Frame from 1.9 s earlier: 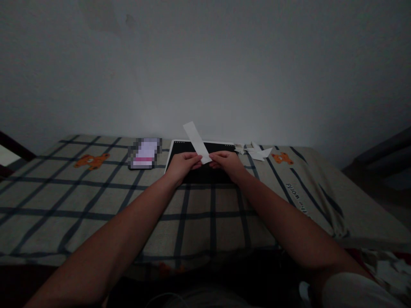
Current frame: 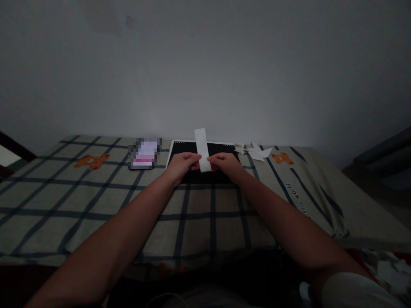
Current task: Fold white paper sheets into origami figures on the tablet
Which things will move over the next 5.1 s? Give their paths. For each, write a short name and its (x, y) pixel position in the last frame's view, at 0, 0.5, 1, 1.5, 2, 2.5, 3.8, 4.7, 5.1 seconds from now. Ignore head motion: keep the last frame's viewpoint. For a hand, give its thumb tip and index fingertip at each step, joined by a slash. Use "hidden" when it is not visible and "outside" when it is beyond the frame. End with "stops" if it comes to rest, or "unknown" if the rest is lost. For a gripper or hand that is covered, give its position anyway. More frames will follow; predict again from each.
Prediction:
creased white paper sheet: (203, 150) (202, 155) (203, 161) (204, 163) (204, 166) (204, 170) (204, 155) (203, 148) (204, 147)

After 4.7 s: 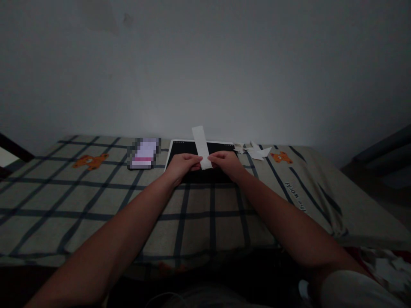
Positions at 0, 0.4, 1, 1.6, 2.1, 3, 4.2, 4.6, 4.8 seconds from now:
left hand: (203, 158)/(202, 159) (206, 161)/(203, 162) (208, 164)/(205, 162) (205, 158)/(202, 151) (205, 155)/(205, 154) (202, 156)/(195, 159) (197, 149)/(196, 151) (199, 154)/(192, 142) (202, 159)/(198, 147)
right hand: (209, 159)/(208, 160) (210, 157)/(209, 158) (211, 154)/(211, 155) (210, 159)/(210, 161) (208, 156)/(206, 156) (211, 154)/(210, 156) (214, 149)/(211, 152) (213, 153)/(215, 149) (213, 154)/(214, 148)

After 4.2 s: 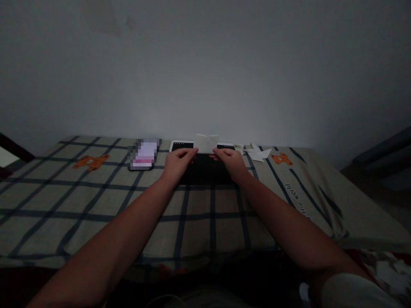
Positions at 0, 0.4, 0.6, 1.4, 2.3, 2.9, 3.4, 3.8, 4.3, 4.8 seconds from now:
creased white paper sheet: (205, 144) (205, 147) (203, 153) (204, 156) (206, 160) (207, 160) (208, 161) (206, 158) (205, 157) (207, 163)
left hand: (197, 150)/(197, 152) (200, 155)/(193, 143) (203, 160)/(198, 148) (201, 155)/(199, 156) (204, 160)/(198, 163) (204, 159)/(201, 162) (206, 161)/(201, 164) (203, 158)/(199, 161) (202, 158)/(199, 159) (200, 153)/(202, 152)

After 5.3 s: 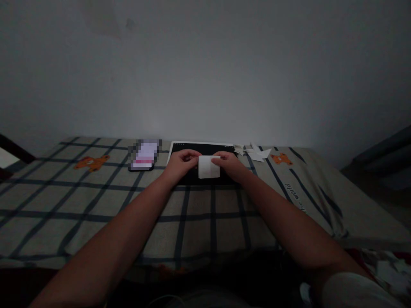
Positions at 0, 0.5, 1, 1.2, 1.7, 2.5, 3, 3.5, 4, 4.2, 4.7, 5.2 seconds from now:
creased white paper sheet: (209, 167) (211, 166) (211, 166) (211, 167) (210, 167) (208, 170) (205, 172) (205, 173) (201, 159) (200, 163) (199, 167) (199, 168)
left hand: (202, 159)/(201, 156) (203, 158)/(203, 155) (203, 158)/(203, 157) (202, 161)/(202, 159) (200, 159)/(202, 158) (203, 161)/(203, 162) (204, 161)/(203, 163) (205, 163)/(203, 164) (198, 154)/(197, 155) stops

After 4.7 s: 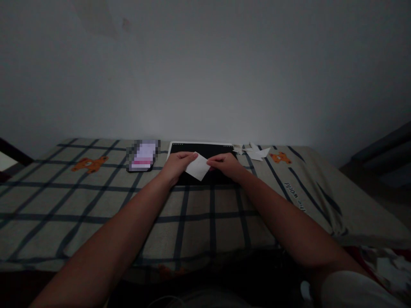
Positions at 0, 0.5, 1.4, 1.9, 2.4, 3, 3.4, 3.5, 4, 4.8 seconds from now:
creased white paper sheet: (198, 167) (198, 168) (201, 159) (203, 156) (203, 155) (199, 159) (202, 164) (203, 166) (203, 174) (205, 165)
left hand: (198, 154)/(198, 156) (197, 153)/(197, 154) (198, 153)/(197, 154) (197, 151)/(199, 152) (194, 151)/(197, 151) (195, 152)/(195, 152) (199, 157)/(198, 158) (200, 158)/(199, 159) (204, 162)/(204, 164) (199, 155)/(198, 156)
right hand: (208, 163)/(205, 165) (207, 164)/(205, 165) (211, 158)/(210, 159) (212, 155)/(211, 157) (212, 155)/(212, 156) (209, 159)/(209, 160) (209, 159)/(208, 160) (210, 159)/(208, 160) (207, 162)/(206, 163) (213, 154)/(210, 152)

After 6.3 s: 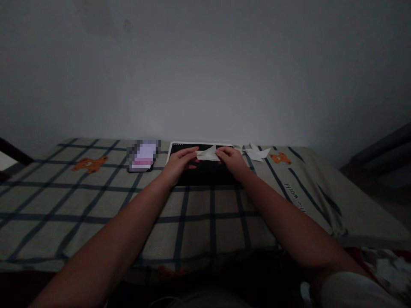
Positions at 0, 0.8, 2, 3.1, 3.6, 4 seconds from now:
right hand: (216, 151)/(215, 155) (220, 148)/(219, 153) (216, 156)/(210, 155) (210, 159)/(207, 151) (215, 155)/(210, 155) (217, 154)/(213, 155)

